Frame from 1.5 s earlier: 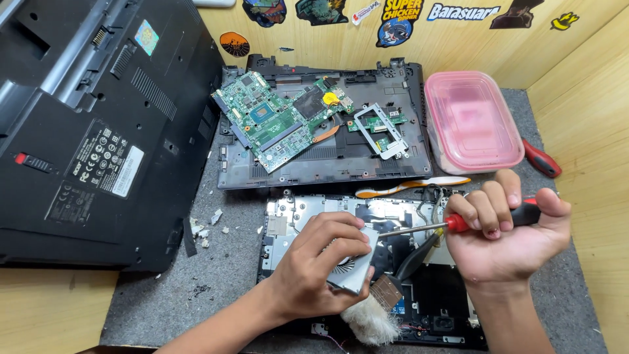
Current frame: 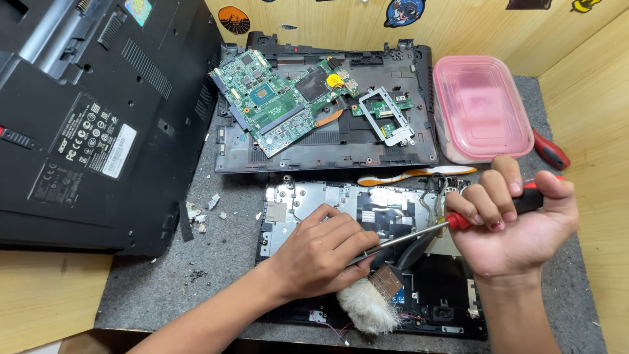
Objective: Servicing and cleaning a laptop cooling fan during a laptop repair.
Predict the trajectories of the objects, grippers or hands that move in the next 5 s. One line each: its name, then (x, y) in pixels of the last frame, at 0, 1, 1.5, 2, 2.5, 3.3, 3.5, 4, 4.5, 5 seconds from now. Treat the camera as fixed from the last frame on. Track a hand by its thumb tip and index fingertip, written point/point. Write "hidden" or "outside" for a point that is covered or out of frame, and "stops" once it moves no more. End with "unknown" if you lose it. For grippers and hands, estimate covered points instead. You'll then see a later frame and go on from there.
gray laptop cooling fan: (356, 258) (355, 255) (331, 233) (340, 239) (330, 208) (340, 130) (341, 122) (350, 114) (306, 137) (279, 146)
large screwdriver with black and red handle: (456, 220) (424, 209) (416, 193) (417, 203) (411, 195) (419, 167) (420, 162) (427, 159) (399, 169) (408, 185)
left hand: (375, 255)/(373, 242) (372, 249)/(369, 237) (352, 224)/(359, 216) (354, 229)/(358, 224) (343, 206)/(351, 193) (325, 190)/(335, 189) (317, 184)/(330, 189) (284, 170)/(305, 177) (261, 153)/(278, 158) (262, 152)/(273, 137)
right hand: (541, 181)/(520, 195) (455, 156)/(450, 176) (461, 149)/(451, 163) (434, 161)/(440, 195) (433, 168)/(442, 201) (445, 170)/(423, 194) (445, 168)/(424, 190) (457, 169)/(432, 186) (428, 193)/(412, 202) (424, 209)/(417, 215)

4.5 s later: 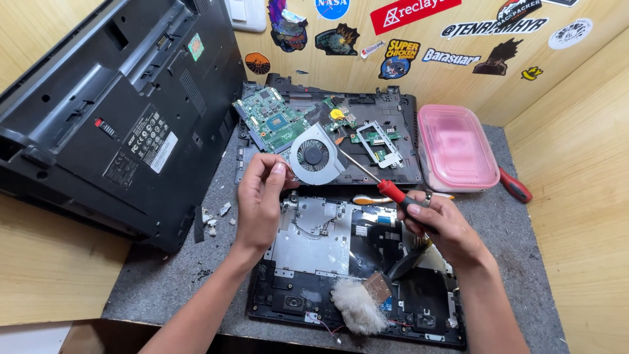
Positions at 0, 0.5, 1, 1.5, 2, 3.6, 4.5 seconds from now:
gray laptop cooling fan: (314, 155) (292, 161) (338, 195) (359, 226) (355, 227) (351, 220) (349, 220)
large screwdriver with black and red handle: (388, 189) (395, 202) (468, 227) (531, 251) (524, 262) stops
long screwdriver with red handle: (508, 181) (508, 181) (508, 181) (508, 181) (500, 175) hidden (575, 349)
left hand: (278, 165)/(290, 171) (278, 164)/(287, 154) (327, 194)/(332, 191) (354, 224)/(351, 221) (354, 226)/(350, 222) (344, 214)/(347, 216) (344, 214)/(341, 219)
right hand: (411, 208)/(399, 218) (408, 221)/(402, 228) (482, 268)/(479, 246) (525, 274)/(550, 256) (516, 194)/(513, 189) unknown

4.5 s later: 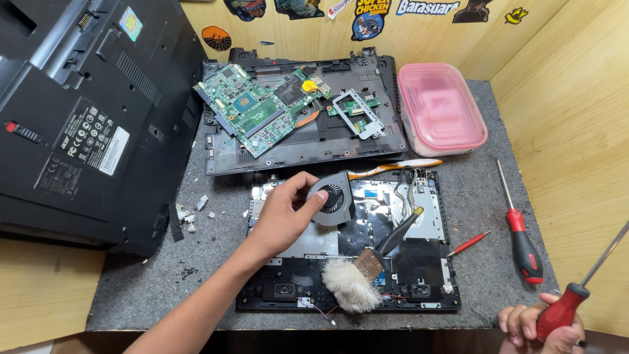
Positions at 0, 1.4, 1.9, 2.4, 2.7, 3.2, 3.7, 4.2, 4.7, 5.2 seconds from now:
gray laptop cooling fan: (331, 199) (328, 188) (323, 181) (322, 178) (322, 178) (321, 178) (321, 179) (321, 181) (332, 195) (334, 196)
long screwdriver with red handle: (570, 300) (552, 293) (557, 259) (525, 248) (523, 248) (522, 247) (522, 248) (542, 248) (494, 216) (493, 214)
left hand: (325, 193)/(323, 199) (320, 189)/(318, 186) (316, 188)/(314, 178) (315, 187)/(313, 179) (315, 185)/(313, 177) (313, 184)/(312, 177) (312, 184)/(311, 178) (314, 185)/(313, 180) (327, 199)/(325, 192) (328, 197)/(325, 194)
right hand: (575, 334)/(544, 298) (567, 325)/(533, 292) (564, 288)/(551, 269) (536, 270)/(535, 258) (535, 270)/(533, 257) (533, 269)/(532, 256) (533, 268)/(531, 255) (556, 270)/(553, 257) (484, 234)/(505, 220) (486, 234)/(505, 223)

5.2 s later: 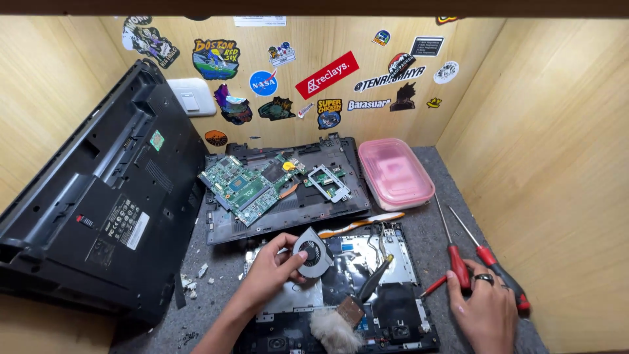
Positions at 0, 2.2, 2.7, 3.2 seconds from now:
long screwdriver with red handle: (455, 257) (480, 260) stops

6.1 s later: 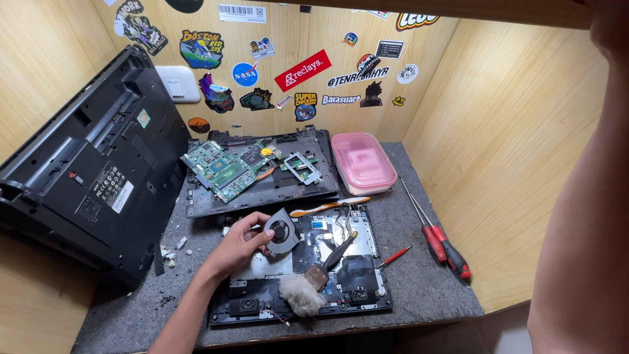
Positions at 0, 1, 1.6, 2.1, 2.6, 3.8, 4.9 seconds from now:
gray laptop cooling fan: (281, 231) (281, 233) (281, 234) (260, 227) (232, 229) (266, 230) (289, 224)
small red precision screwdriver: (394, 257) (394, 257) (393, 261) (388, 192) (300, 227) (401, 248) (311, 207)
left hand: (274, 234)/(279, 225) (277, 240)/(278, 234) (273, 234)/(276, 230) (248, 219)/(260, 215) (228, 208)/(245, 218) (271, 231)/(263, 226) (297, 220)/(307, 208)

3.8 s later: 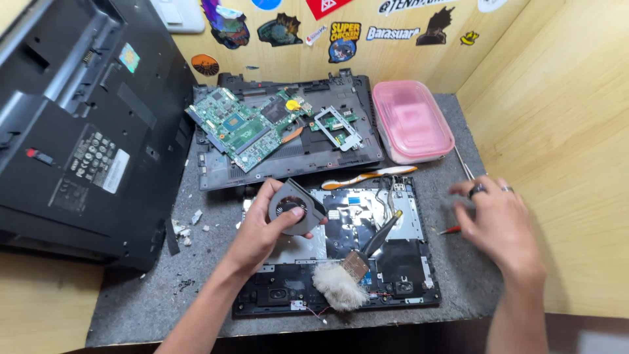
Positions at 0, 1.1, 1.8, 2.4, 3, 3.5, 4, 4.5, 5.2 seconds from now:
gray laptop cooling fan: (295, 207) (321, 197) stops
small red precision screwdriver: (452, 230) (352, 182) (349, 189) (348, 183) (346, 187) (344, 184) stops
left hand: (302, 209)/(290, 201) (331, 194)/(342, 177) (333, 191)/(343, 174) (333, 187)/(341, 171) (330, 193)/(338, 177) (328, 188)/(337, 173) stops
right hand: (455, 204)/(451, 195) (356, 185)/(346, 180) (352, 190)/(340, 180) (352, 187)/(342, 177) (351, 190)/(338, 179) (350, 189)/(339, 183) stops

